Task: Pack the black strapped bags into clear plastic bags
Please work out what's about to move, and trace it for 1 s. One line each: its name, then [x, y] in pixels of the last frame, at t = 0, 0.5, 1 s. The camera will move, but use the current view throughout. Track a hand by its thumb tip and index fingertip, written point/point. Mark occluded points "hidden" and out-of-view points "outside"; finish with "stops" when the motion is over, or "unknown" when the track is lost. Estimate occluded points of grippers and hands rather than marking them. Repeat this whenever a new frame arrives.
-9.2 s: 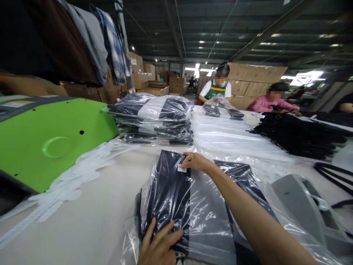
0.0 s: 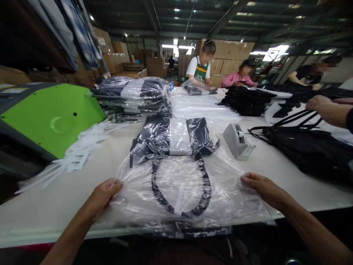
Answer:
left hand: [126, 183]/[121, 187] [112, 210]/[108, 214] [98, 236]/[85, 227]
right hand: [242, 179]/[245, 183] [255, 205]/[253, 204] [272, 235]/[276, 242]

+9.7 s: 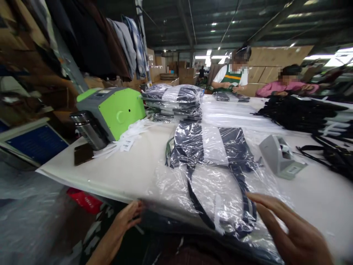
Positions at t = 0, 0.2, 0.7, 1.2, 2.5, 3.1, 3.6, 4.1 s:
left hand: [137, 208]/[142, 208] [153, 205]/[153, 209] [178, 172]/[175, 183] [178, 158]/[177, 159] [202, 155]/[199, 156] stops

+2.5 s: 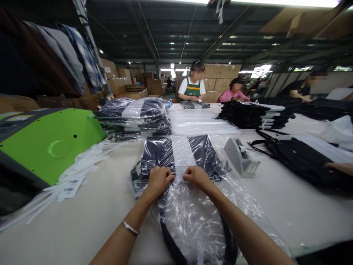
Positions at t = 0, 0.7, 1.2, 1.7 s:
right hand: [187, 177]/[186, 178] [254, 154]/[254, 158] [253, 152]/[255, 155] [259, 176]/[266, 181]

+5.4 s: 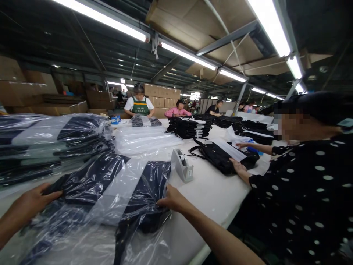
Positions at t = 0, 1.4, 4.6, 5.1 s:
black strapped bag in clear plastic bag: [108, 206] [99, 224] [102, 227] [105, 227]
left hand: [65, 181]/[57, 182] outside outside outside
right hand: [158, 205]/[163, 192] [157, 249]/[148, 242] unknown

